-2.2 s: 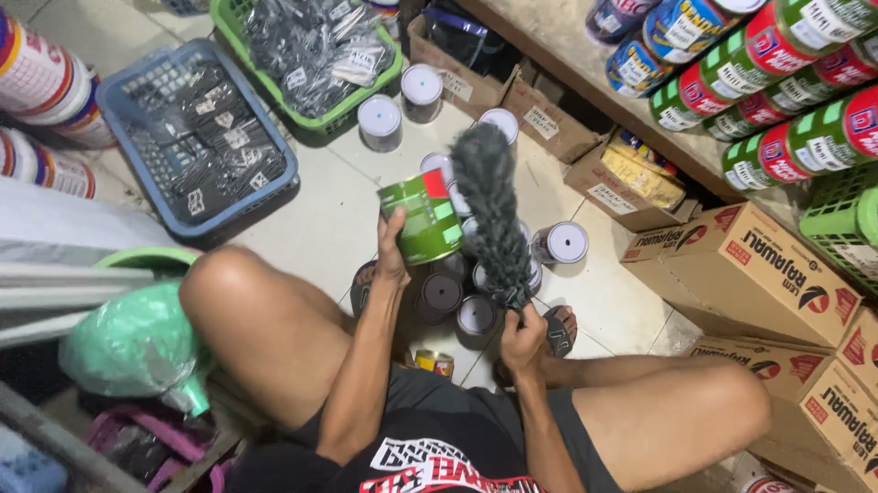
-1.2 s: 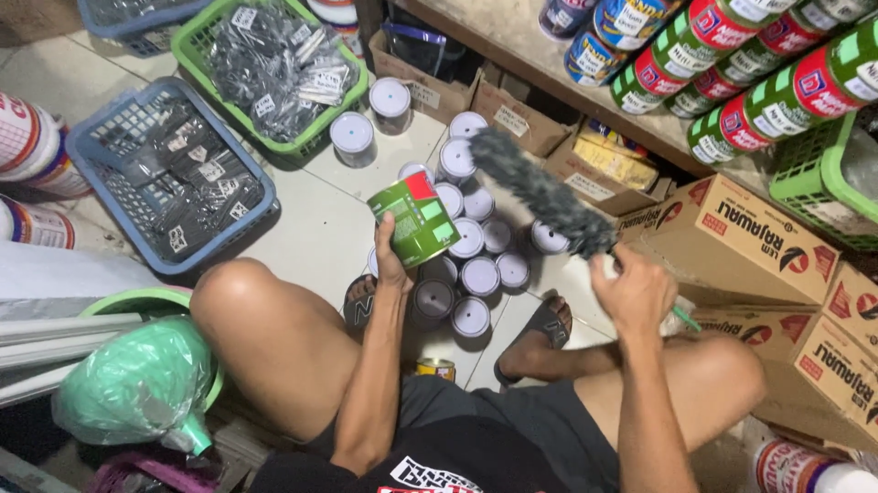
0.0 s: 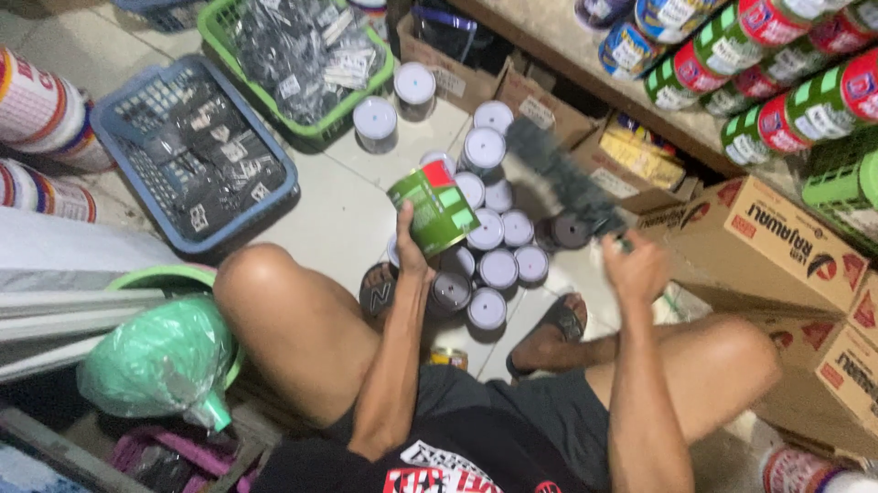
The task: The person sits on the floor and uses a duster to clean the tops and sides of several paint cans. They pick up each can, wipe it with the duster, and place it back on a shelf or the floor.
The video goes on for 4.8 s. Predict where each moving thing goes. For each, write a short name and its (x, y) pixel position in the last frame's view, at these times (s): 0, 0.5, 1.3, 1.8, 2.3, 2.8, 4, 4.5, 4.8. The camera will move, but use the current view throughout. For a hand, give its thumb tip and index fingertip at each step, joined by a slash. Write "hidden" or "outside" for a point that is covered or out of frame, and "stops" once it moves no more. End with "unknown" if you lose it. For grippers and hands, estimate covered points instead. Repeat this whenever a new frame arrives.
green and red Nippon Paint can: (434, 208) (421, 205) (435, 180) (451, 186) (437, 182) (439, 182) (443, 190) stops
gray fluffy duster with green handle: (565, 181) (602, 179) (537, 145) (510, 203) (554, 170) (483, 211) (511, 187) (533, 173) (584, 162)
left hand: (408, 200)/(423, 192) (392, 199)/(417, 192) (448, 198)/(410, 149) (476, 219)/(415, 160) (465, 211)/(393, 163) (460, 217)/(412, 174) (467, 212)/(400, 166) (469, 219)/(414, 162) (468, 223)/(412, 162)
right hand: (600, 245)/(615, 244) (614, 248)/(624, 248) (573, 240)/(573, 253) (601, 237)/(598, 255) (604, 256)/(608, 269) (557, 266)/(572, 272) (563, 258)/(569, 265) (585, 249)/(587, 258) (631, 242)/(629, 262)

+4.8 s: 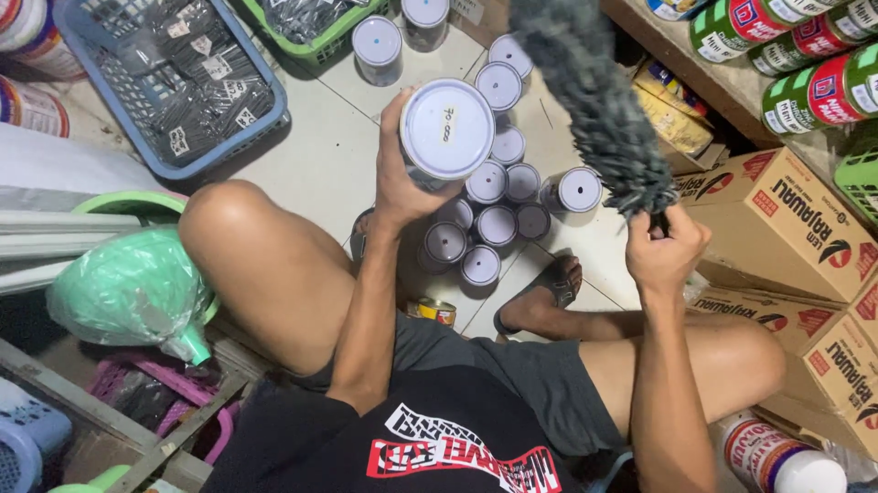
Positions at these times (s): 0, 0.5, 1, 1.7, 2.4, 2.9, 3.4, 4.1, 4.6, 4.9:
gray fluffy duster with green handle: (604, 112) (522, 139) (492, 176) (525, 147) (520, 150) (498, 171) (493, 178) (481, 195) (476, 202) (554, 138)
left hand: (464, 171)/(404, 93) (463, 164)/(395, 92) (460, 174)/(410, 100) (475, 175)/(422, 96) (469, 178)/(418, 111) (475, 179)/(422, 94) (473, 174)/(417, 96) (466, 184)/(431, 125) (482, 177)/(426, 96) (474, 172)/(417, 101)
right hand: (642, 209)/(635, 230) (595, 215)/(594, 211) (578, 228)/(580, 227) (586, 227)/(588, 222) (576, 234)/(581, 219) (565, 239)/(571, 226) (566, 237)/(573, 227) (571, 238)/(579, 220) (567, 242)/(575, 218) (627, 222)/(623, 230)

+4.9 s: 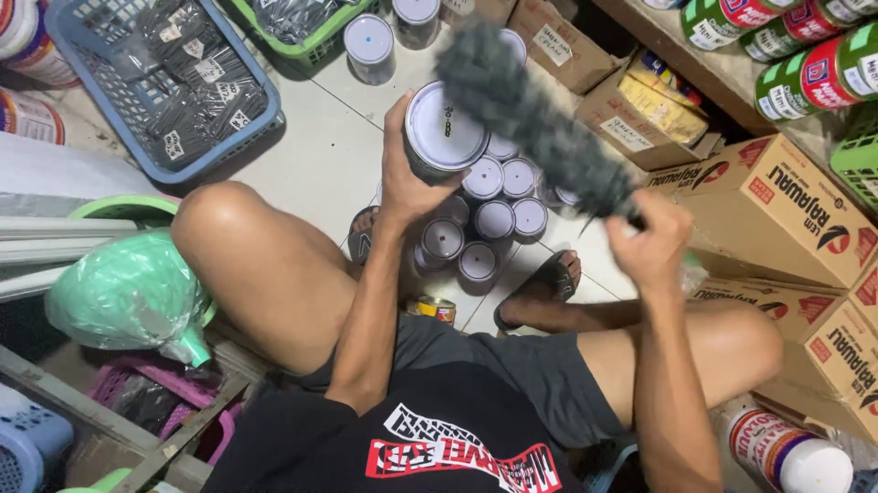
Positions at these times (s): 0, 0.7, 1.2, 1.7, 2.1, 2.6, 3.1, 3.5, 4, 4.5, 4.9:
gray fluffy duster with green handle: (546, 130) (548, 120) (526, 130) (462, 188) (470, 177) (443, 204) (503, 149) (495, 139) (495, 149) (458, 181) (468, 164)
left hand: (467, 166)/(407, 97) (462, 159)/(393, 94) (465, 164)/(400, 88) (467, 166)/(407, 100) (466, 169)/(408, 98) (432, 201)/(434, 183) (465, 173)/(410, 107) (470, 162)/(409, 89) (474, 162)/(413, 90) (476, 163)/(417, 85) (469, 173)/(421, 107)
right hand: (622, 211)/(618, 220) (593, 216)/(587, 222) (575, 215)/(583, 221) (528, 249)/(543, 239) (539, 242)/(552, 228) (525, 239)/(538, 227) (556, 225)/(570, 216) (555, 221)/(570, 208) (548, 224)/(564, 209) (523, 242)/(537, 224) (536, 228)/(553, 210)

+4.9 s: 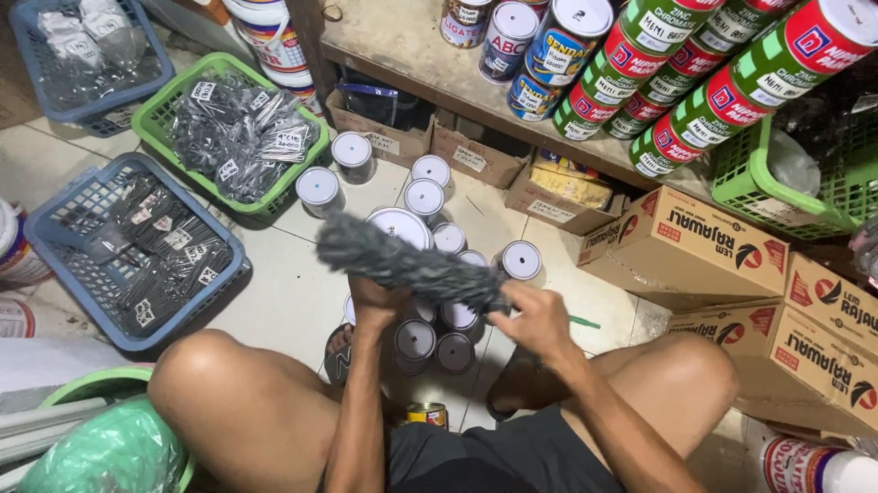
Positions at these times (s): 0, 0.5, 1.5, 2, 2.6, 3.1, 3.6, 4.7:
green and red Nippon Paint can: (395, 241) (394, 248) (388, 250) (413, 261) (483, 225) (487, 226) (499, 228) (527, 167)
gray fluffy duster with green handle: (418, 268) (400, 303) (472, 207) (460, 293) (422, 276) stops
left hand: (418, 276)/(365, 233) (416, 272)/(363, 234) (419, 274)/(353, 222) (437, 270)/(377, 221) (442, 200)/(471, 191) (444, 209)/(453, 188) (465, 205)/(488, 216) (511, 116)/(502, 106)
right hand: (491, 310)/(501, 291) (481, 336)/(485, 320) (503, 268)/(509, 258) (470, 288)/(468, 262) (528, 213)/(480, 205) (497, 209)/(526, 188) (544, 208)/(500, 209) (560, 151)/(534, 159)

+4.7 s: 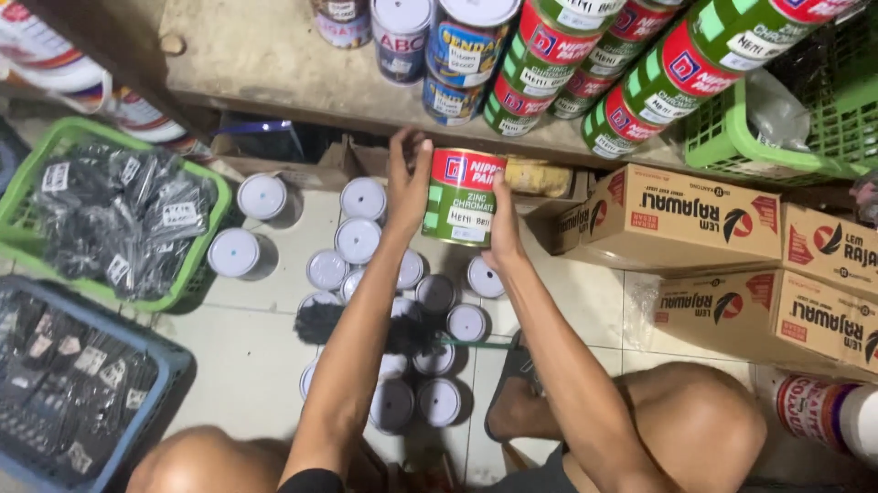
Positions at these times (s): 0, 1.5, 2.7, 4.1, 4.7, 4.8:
green and red Nippon Paint can: (464, 197) (483, 165) (479, 169) (456, 132) (458, 111) (457, 104)
stack of two blue paint cans: (462, 62) (462, 62) (407, 50) (395, 45) stops
left hand: (426, 143)/(414, 126) (454, 115)/(381, 40) (434, 44)/(375, 5) (417, 114)/(443, 110) (428, 103)/(427, 66) (424, 97)/(424, 60)
right hand: (498, 174)/(470, 182) (518, 144)/(490, 149) (513, 151)/(483, 153) (483, 111)/(470, 92) (484, 124)/(494, 93) (479, 120)/(496, 90)

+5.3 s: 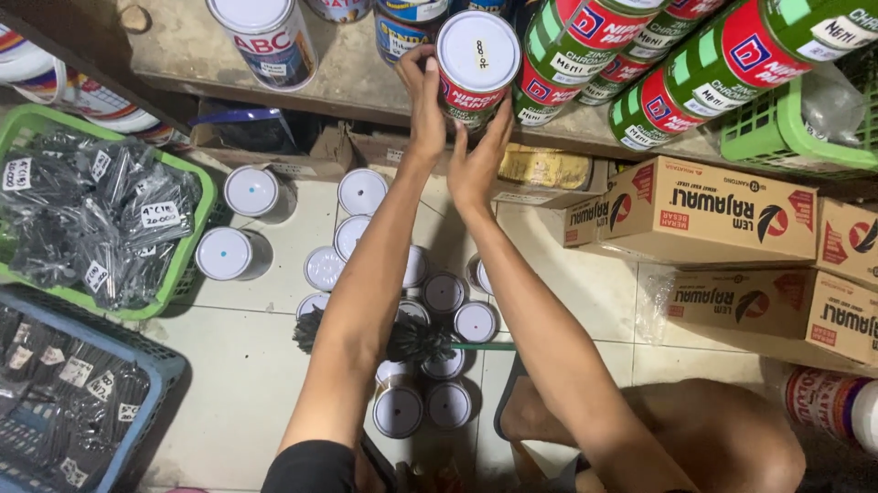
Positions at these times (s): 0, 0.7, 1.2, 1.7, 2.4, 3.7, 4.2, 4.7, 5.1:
green and red Nippon Paint can: (475, 71) (478, 59) (467, 115) hidden hidden hidden hidden hidden hidden
gray fluffy duster with green handle: (401, 338) (401, 338) (401, 338) (401, 338) (394, 347) (407, 257) (420, 299) (405, 300) (393, 313)
dark green ABC zinc chromate can: (353, 238) (353, 238) (353, 238) (353, 238) (353, 238) (296, 417) (359, 414) (325, 412) (284, 401)
left hand: (430, 67)/(431, 57) (432, 60)/(426, 52) (394, 209)/(393, 193) (337, 354)/(336, 339) (368, 277)/(311, 232) (241, 426)/(251, 360) (293, 438)/(340, 383) (251, 424)/(291, 365) (208, 422)/(258, 353)
right hand: (463, 119)/(509, 95) (465, 103)/(505, 83) (434, 203)/(448, 175) (353, 340)/(343, 322) (450, 381)/(452, 356) (409, 351)/(424, 337) (407, 389)/(364, 362) (408, 384)/(406, 342) (444, 419)/(460, 433)

